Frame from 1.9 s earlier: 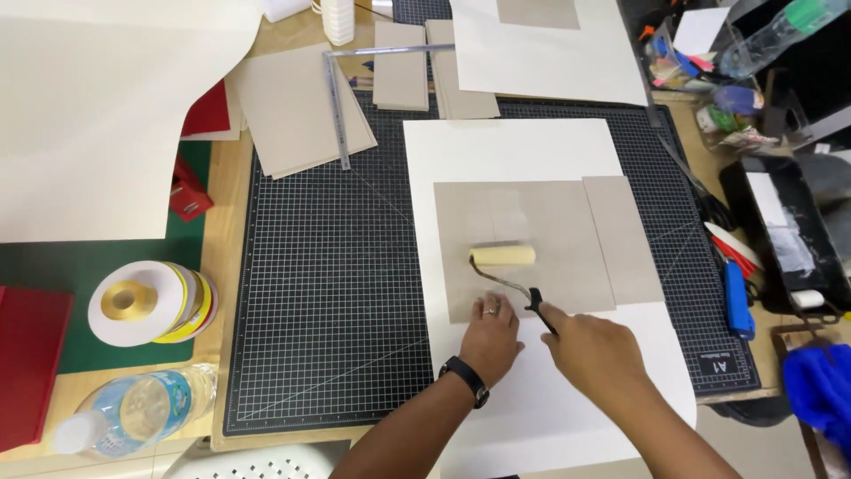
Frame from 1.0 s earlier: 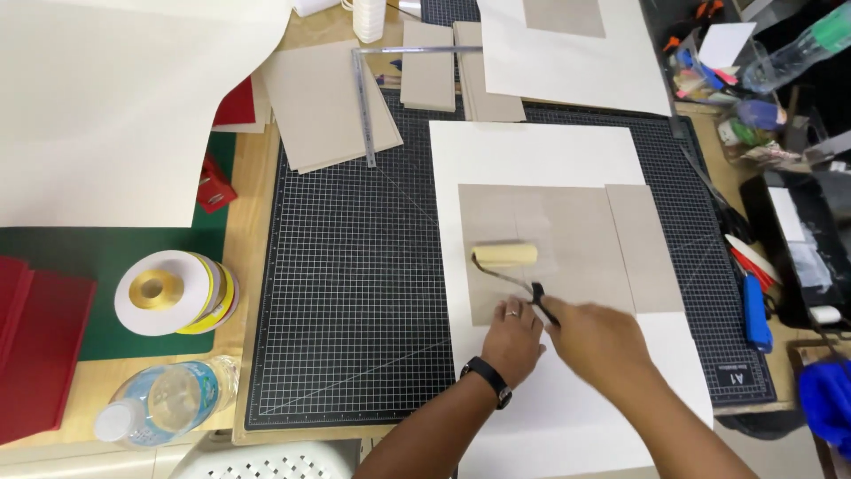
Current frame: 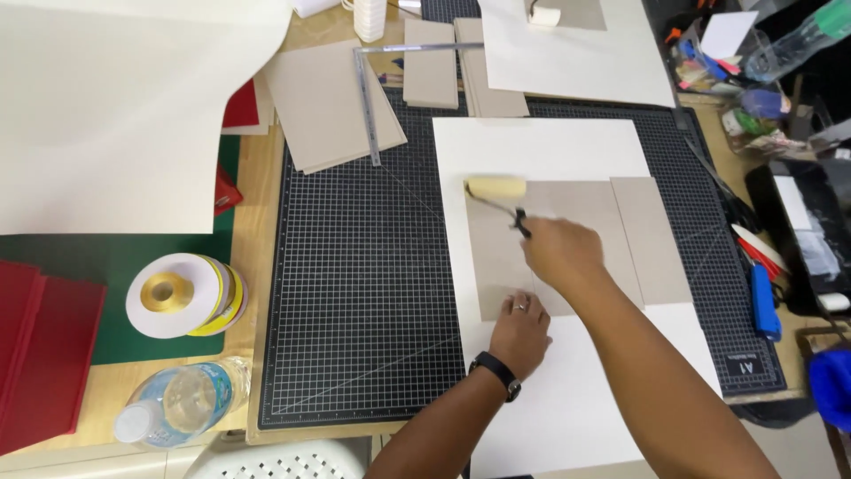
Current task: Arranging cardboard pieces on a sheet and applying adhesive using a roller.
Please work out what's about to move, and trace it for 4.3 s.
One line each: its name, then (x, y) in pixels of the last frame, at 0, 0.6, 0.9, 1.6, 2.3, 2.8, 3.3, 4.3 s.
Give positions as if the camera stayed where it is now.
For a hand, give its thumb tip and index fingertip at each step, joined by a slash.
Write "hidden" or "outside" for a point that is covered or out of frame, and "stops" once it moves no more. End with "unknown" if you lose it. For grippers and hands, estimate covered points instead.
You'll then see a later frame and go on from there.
yellow glue roller with black handle: (497, 190) (497, 199) (496, 200) (511, 260) (563, 239) (590, 262) (596, 212) (597, 201)
left hand: (549, 340)/(541, 312) (550, 341)/(543, 313) (550, 341)/(544, 314) (551, 340)/(544, 313) (553, 339)/(543, 314) (551, 339)/(541, 312) (557, 335)/(544, 311) (544, 314)/(541, 310)
right hand: (536, 237)/(531, 245) (536, 246)/(533, 250) (537, 244)/(533, 247) (574, 309)/(569, 300) (614, 290)/(607, 281) (671, 316)/(658, 299) (637, 267)/(628, 263) (711, 192)/(689, 178)

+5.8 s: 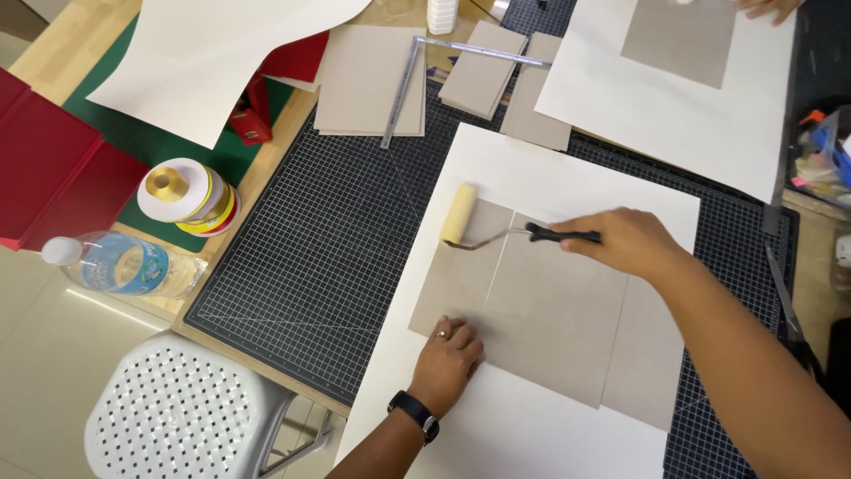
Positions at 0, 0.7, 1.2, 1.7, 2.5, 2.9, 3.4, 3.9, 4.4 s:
yellow glue roller with black handle: (460, 216) (567, 339) (493, 322) (463, 316) (434, 308) (478, 326) (558, 355) (465, 319) (488, 336)
left hand: (476, 349)/(476, 355) (436, 333)/(439, 316) (433, 322)/(425, 288) (409, 311)/(418, 282) (401, 279)/(406, 240) (413, 278)/(411, 240) stops
right hand: (564, 245)/(553, 232) (731, 430)/(702, 376) (612, 390)/(596, 360) (578, 370)/(560, 341) (548, 353)/(538, 339) (598, 390)/(578, 360) (704, 434)/(681, 395) (589, 384)/(567, 350) (610, 400)/(586, 365)

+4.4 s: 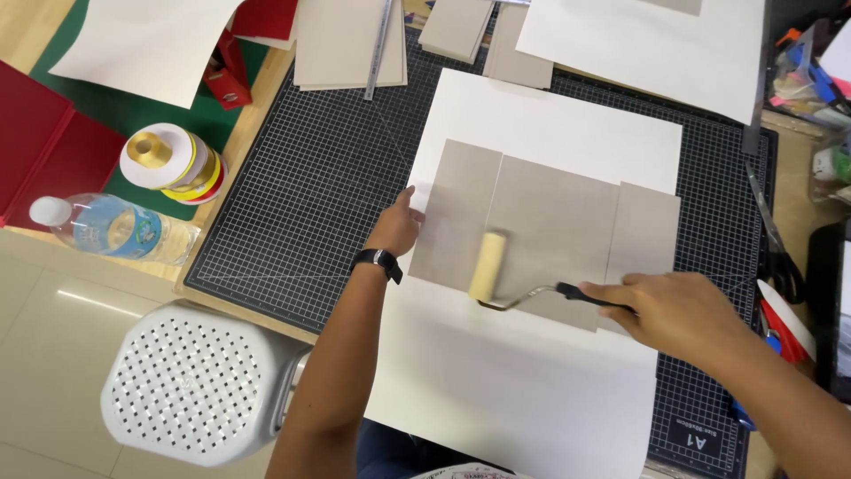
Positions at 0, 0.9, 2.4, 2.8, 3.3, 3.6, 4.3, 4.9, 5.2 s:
yellow glue roller with black handle: (488, 267) (423, 248) (424, 227) (427, 244) (428, 270) (423, 274) (422, 270) (427, 244) (423, 244)
left hand: (403, 222)/(410, 189) (409, 214)/(414, 186) (399, 268)/(390, 224) (396, 269)/(389, 223) (372, 251)/(376, 209) stops
right hand: (608, 312)/(583, 285) (532, 297)/(513, 273) (421, 323)/(437, 302) (412, 355)/(434, 327) (410, 391)/(430, 356) (416, 394)/(439, 361) (420, 400)/(442, 365) (531, 292)/(512, 276) (536, 285)/(514, 269)

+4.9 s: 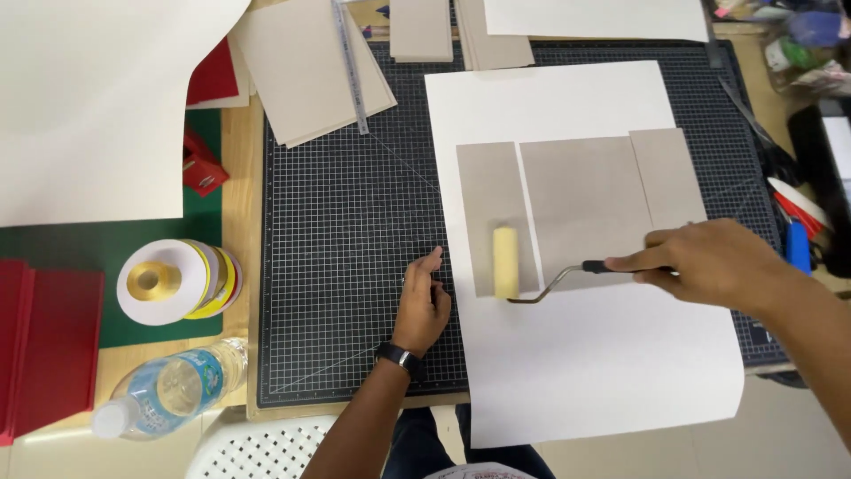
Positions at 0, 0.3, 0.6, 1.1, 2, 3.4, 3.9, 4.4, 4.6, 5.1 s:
yellow glue roller with black handle: (505, 263) (501, 264) (481, 268) (503, 266) (513, 264) (464, 162) (488, 173) (519, 245) (497, 192) (581, 121)
left hand: (438, 290)/(439, 251) (438, 290)/(440, 250) (439, 289)/(440, 249) (433, 286)/(435, 250) (433, 286)/(434, 249) (431, 286)/(436, 250) (435, 286)/(439, 252) (435, 288)/(445, 254) (442, 296)/(456, 265) (439, 294)/(453, 260)
right hand: (641, 275)/(609, 264) (640, 266)/(606, 258) (618, 269)/(586, 265) (643, 269)/(609, 263) (650, 261)/(618, 257) (578, 162)/(557, 154) (529, 272)/(522, 243) (567, 349)/(562, 324) (526, 280)/(522, 256) (622, 243)/(624, 212)

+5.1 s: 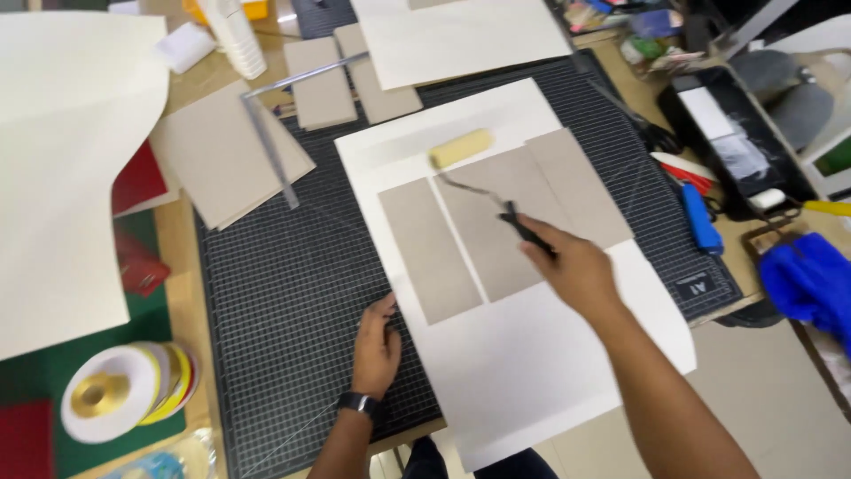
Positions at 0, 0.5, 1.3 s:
yellow glue roller with black handle: (460, 150) (761, 141) hidden
left hand: (389, 333)/(394, 297) (394, 316)/(385, 287) (451, 314)/(413, 290)
right hand: (525, 245)/(521, 218) (790, 212)/(799, 197) (482, 302)/(476, 277)

